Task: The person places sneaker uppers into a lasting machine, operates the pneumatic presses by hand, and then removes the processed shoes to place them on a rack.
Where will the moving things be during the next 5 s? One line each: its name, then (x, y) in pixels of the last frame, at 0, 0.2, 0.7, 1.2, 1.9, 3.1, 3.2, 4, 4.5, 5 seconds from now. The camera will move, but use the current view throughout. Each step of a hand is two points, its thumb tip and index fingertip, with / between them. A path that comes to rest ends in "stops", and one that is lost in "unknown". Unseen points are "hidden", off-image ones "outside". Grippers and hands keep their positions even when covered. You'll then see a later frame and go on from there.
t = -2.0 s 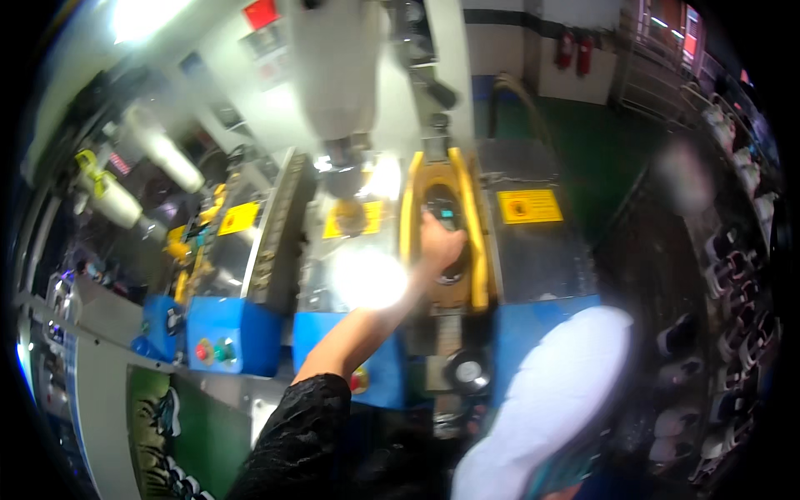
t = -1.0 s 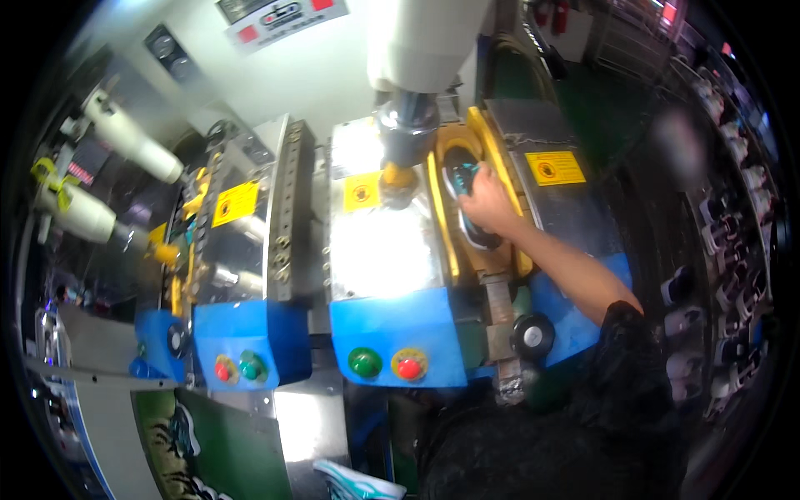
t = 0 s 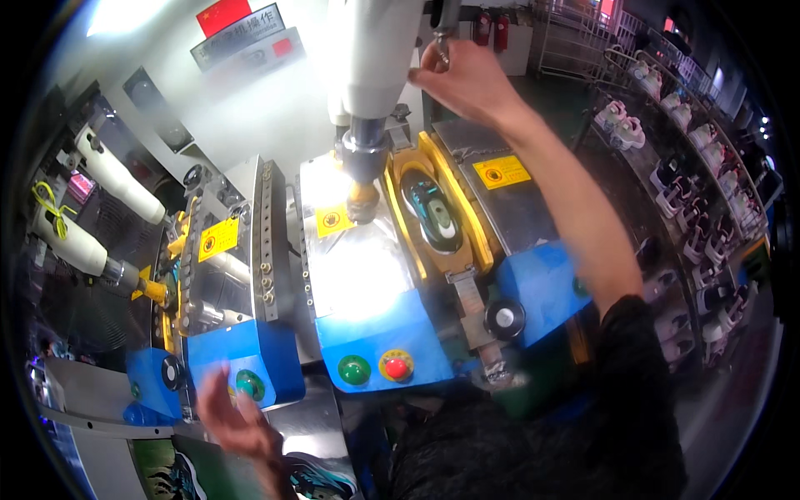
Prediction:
black and teal sneaker: (319, 479) (319, 479) (319, 479) (319, 479) (319, 479) outside outside outside stops
black and teal sneaker: hidden hidden (194, 294) (194, 294) (194, 294) (194, 294) (194, 294) (194, 294) (194, 294) (193, 276)
black and teal sneaker: (186, 476) (186, 476) (186, 476) (186, 476) (186, 476) (186, 476) (186, 476) outside (271, 488) (218, 380)
left hand: (243, 394)/(210, 375) (248, 57)/(231, 44) outside outside outside/(319, 497) outside outside outside outside/(221, 490) (192, 281)/(186, 284)
right hand: (420, 81)/(436, 74) (429, 66)/(439, 81) (435, 61)/(437, 73) (443, 67)/(443, 72) (314, 410)/(297, 383) outside outside outside outside/(268, 490) (214, 424)/(224, 397)

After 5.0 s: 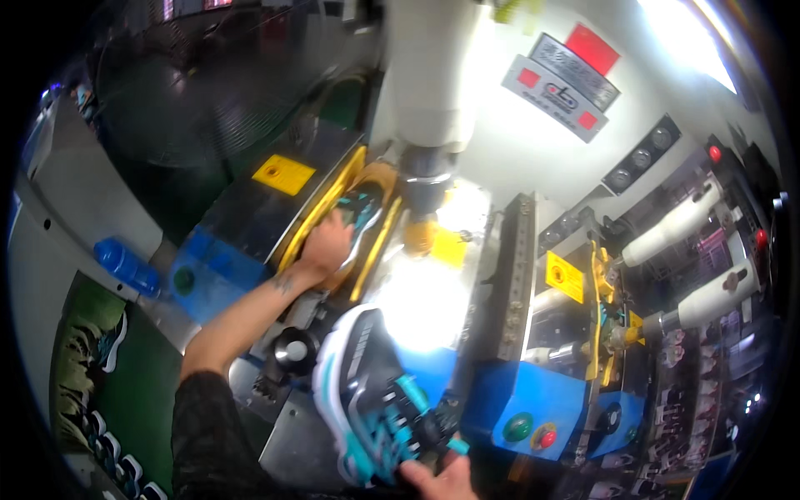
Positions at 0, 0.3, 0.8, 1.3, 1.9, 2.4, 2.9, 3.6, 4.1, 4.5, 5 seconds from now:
black and teal sneaker: (354, 222) (275, 234) (195, 414) (247, 453) outside hidden hidden hidden hidden hidden hidden
black and teal sneaker: (381, 403) (356, 339) (344, 225) (339, 256) (339, 256) hidden hidden hidden hidden hidden hidden
left hand: (353, 227)/(336, 220) (215, 237)/(227, 228) (199, 463)/(189, 454) (230, 483)/(234, 481) outside unknown
right hand: (396, 472)/(411, 438) (361, 354)/(365, 344) (331, 202)/(349, 179) (369, 422)/(378, 385) outside outside outside unknown

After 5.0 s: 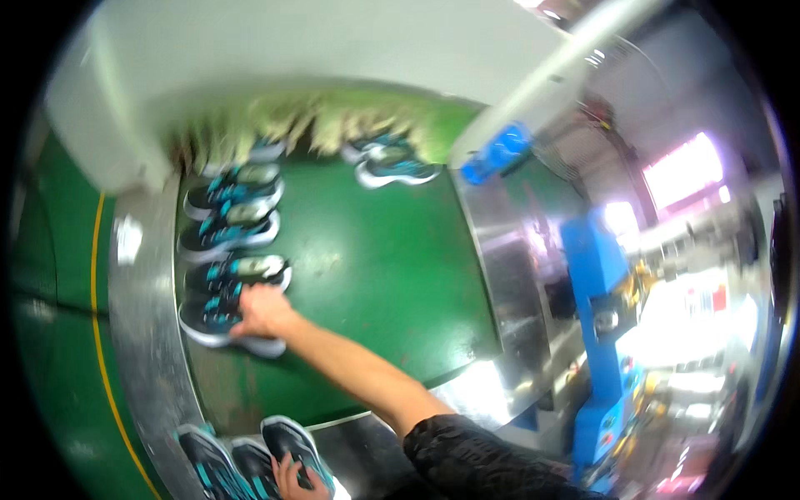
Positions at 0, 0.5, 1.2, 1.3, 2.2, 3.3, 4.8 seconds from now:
black and teal sneaker: hidden hidden (641, 435) (635, 425) (560, 457) (537, 418) (451, 370)
black and teal sneaker: (232, 325) (487, 441) outside outside (646, 427) (677, 417) (677, 417)
black and teal sneaker: (398, 170) (398, 170) (398, 170) (398, 170) (398, 170) hidden (456, 273)
left hand: (311, 479)/(302, 473) (438, 464)/(401, 413) (631, 444)/(637, 422) (630, 431)/(637, 410) (561, 477)/(555, 469) (569, 430)/(556, 416) (315, 261)/(309, 254)
right hand: (242, 349)/(257, 325) (476, 471)/(470, 434) outside outside (634, 421)/(637, 425) (591, 420)/(600, 409) (450, 299)/(455, 265)

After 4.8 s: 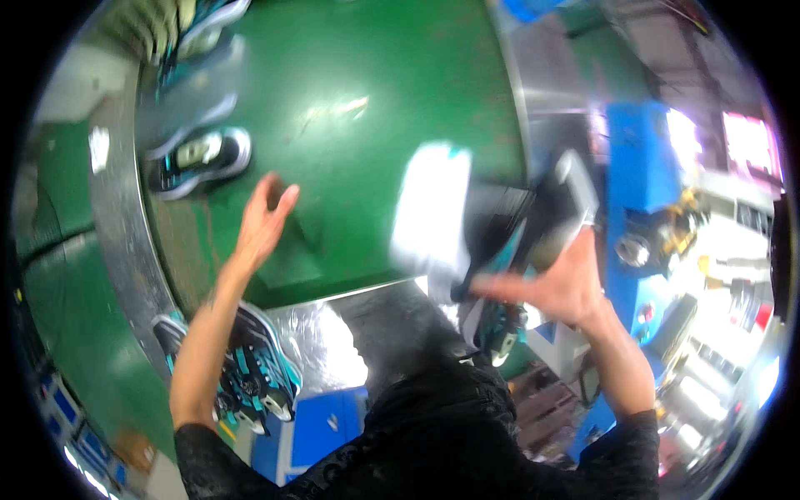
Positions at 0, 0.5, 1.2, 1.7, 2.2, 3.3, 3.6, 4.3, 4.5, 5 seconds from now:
black and teal sneaker: (495, 322) (495, 322) (495, 322) (495, 322) (495, 322) (495, 322) (495, 322) (507, 484) outside outside
black and teal sneaker: hidden (749, 319) (716, 246) (724, 189) (591, 189) (631, 477) outside outside outside outside
black and teal sneaker: (500, 225) (691, 454) (739, 346) (727, 253) (691, 210) (735, 370) hidden hidden hidden hidden
left hand: (284, 198)/(281, 187) (607, 483)/(597, 419) (696, 233)/(698, 216) (691, 156)/(677, 144) (548, 253)/(531, 226) outside/(619, 484) outside/(515, 469) outside outside outside
right hand: (484, 284)/(500, 212) outside/(633, 439) (697, 386)/(698, 363) (715, 268)/(704, 262) (688, 205)/(698, 211) (619, 462)/(594, 461) (527, 421)/(542, 389) outside outside outside

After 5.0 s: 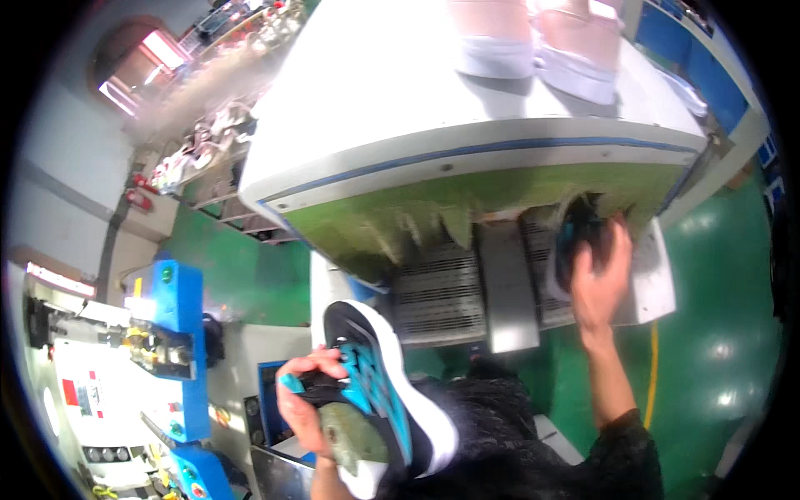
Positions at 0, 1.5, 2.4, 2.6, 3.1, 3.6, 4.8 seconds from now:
black and teal sneaker: (375, 397) (408, 301) hidden hidden hidden hidden hidden
black and teal sneaker: hidden hidden hidden hidden hidden (119, 388) (193, 468)
black and teal sneaker: outside outside outside outside outside (160, 457) (146, 348)
left hand: (278, 400)/(309, 360) (410, 444)/(408, 430) outside outside outside (207, 474)/(203, 475) (209, 480)/(216, 486)
right hand: (579, 251)/(610, 225) (421, 324)/(453, 296) outside outside outside (196, 442)/(200, 436) (136, 347)/(139, 340)

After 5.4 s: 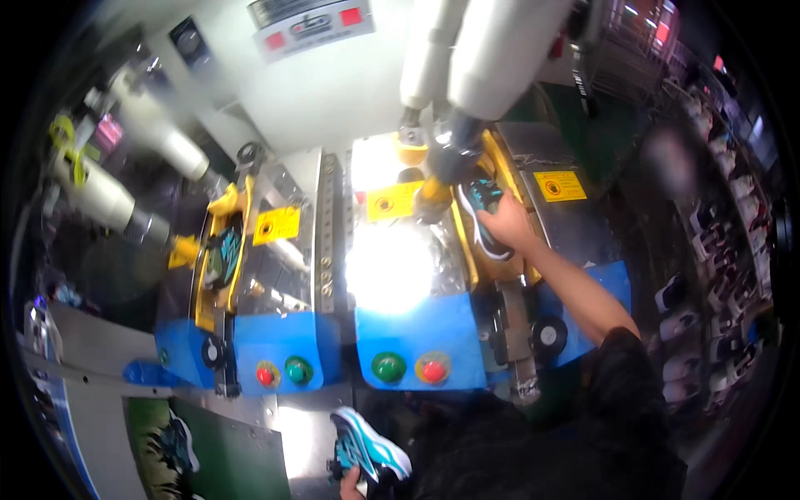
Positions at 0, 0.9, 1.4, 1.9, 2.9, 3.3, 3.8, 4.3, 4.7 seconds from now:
black and teal sneaker: (369, 450) outside outside stops
black and teal sneaker: (224, 256) (224, 256) (224, 256) (224, 256) (224, 256) (215, 274) (161, 348) (185, 446) (187, 456)
black and teal sneaker: (484, 215) hidden hidden hidden (373, 321) hidden hidden hidden hidden
black and teal sneaker: (182, 442) (182, 442) (182, 442) (205, 461) (290, 491) (242, 410) (200, 313) (226, 263) (190, 308)
left hand: (375, 487)/(367, 477) outside outside outside outside/(231, 491) (215, 277)/(207, 278) (153, 388)/(160, 374) (220, 478)/(212, 477) outside/(203, 485)
right hand: (480, 217)/(502, 190) outside outside (206, 490)/(193, 485) outside/(282, 493) (252, 462)/(259, 415) (189, 298)/(195, 304) (216, 261)/(230, 240) (275, 412)/(250, 380)

